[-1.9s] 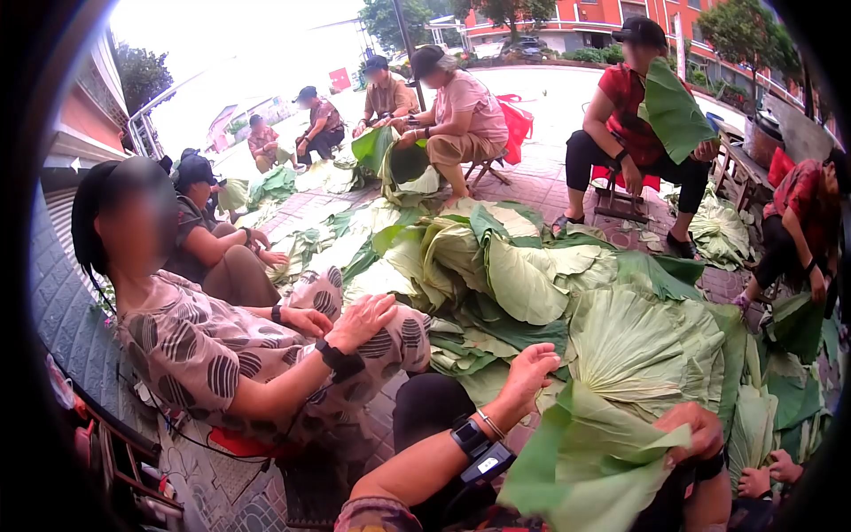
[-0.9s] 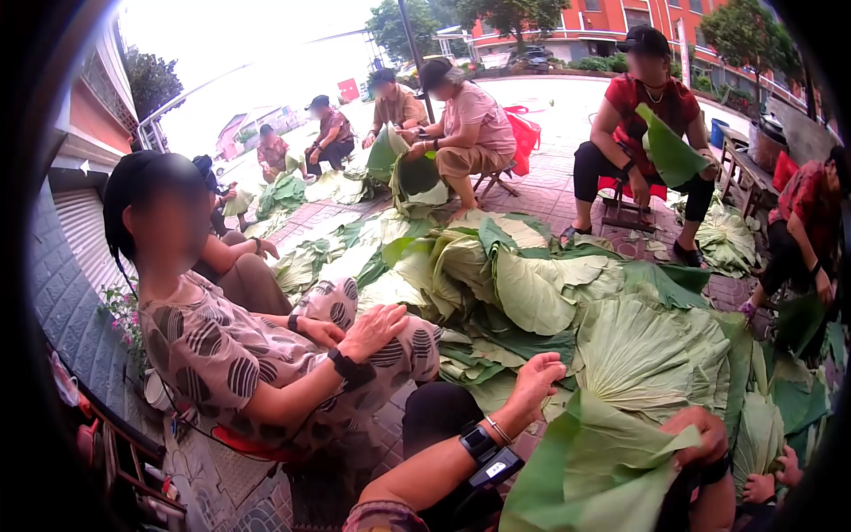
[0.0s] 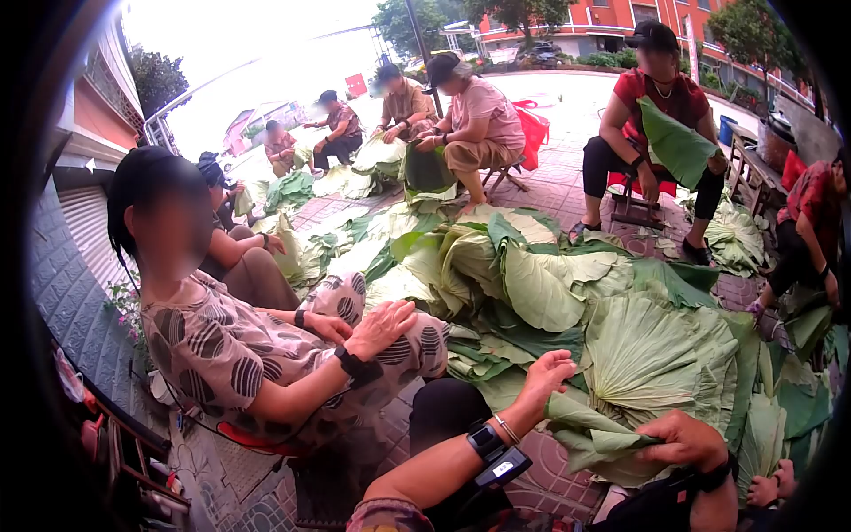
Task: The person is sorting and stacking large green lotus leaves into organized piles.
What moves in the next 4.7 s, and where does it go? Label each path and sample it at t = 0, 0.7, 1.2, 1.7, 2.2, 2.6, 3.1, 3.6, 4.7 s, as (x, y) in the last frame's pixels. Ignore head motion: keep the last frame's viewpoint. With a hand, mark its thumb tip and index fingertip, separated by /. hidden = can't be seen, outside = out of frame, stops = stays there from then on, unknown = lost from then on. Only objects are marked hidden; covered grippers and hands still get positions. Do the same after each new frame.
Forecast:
folded green lotus leaf: (605, 442) (686, 476) (676, 469) (684, 455) (653, 460) (677, 476) (719, 453) (674, 471) (603, 446)
right hand: (645, 454)/(637, 444) (694, 445)/(677, 438) (673, 433)/(661, 428) (680, 441)/(672, 434) (667, 409)/(667, 412) (693, 441)/(673, 444) (679, 449)/(665, 438) (684, 434)/(663, 432) (655, 436)/(647, 435)

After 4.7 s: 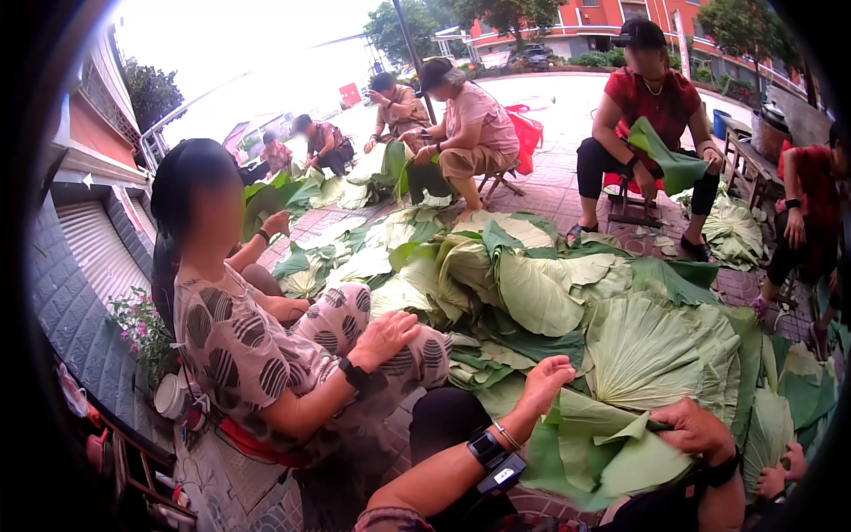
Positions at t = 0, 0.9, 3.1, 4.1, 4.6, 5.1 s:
folded green lotus leaf: (602, 450) (718, 464) hidden (664, 455) (648, 443) (606, 441)
right hand: (655, 438)/(646, 437) (716, 449)/(679, 452) (659, 461)/(641, 449) (666, 456)/(655, 447) (667, 452)/(653, 442) (638, 439)/(629, 426)

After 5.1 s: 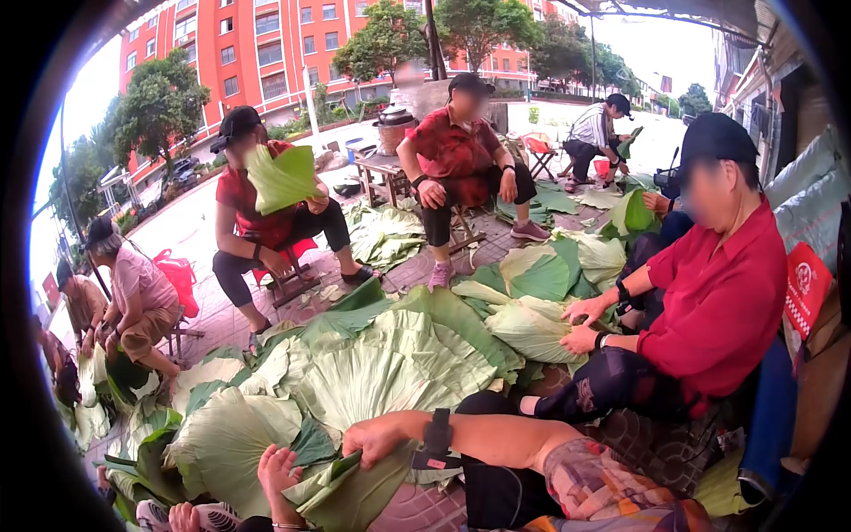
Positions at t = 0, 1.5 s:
folded green lotus leaf: (348, 489) (298, 502)
left hand: (275, 449)/(271, 442) (250, 496)/(253, 476)
right hand: (369, 468)/(354, 466) (326, 505)/(316, 501)

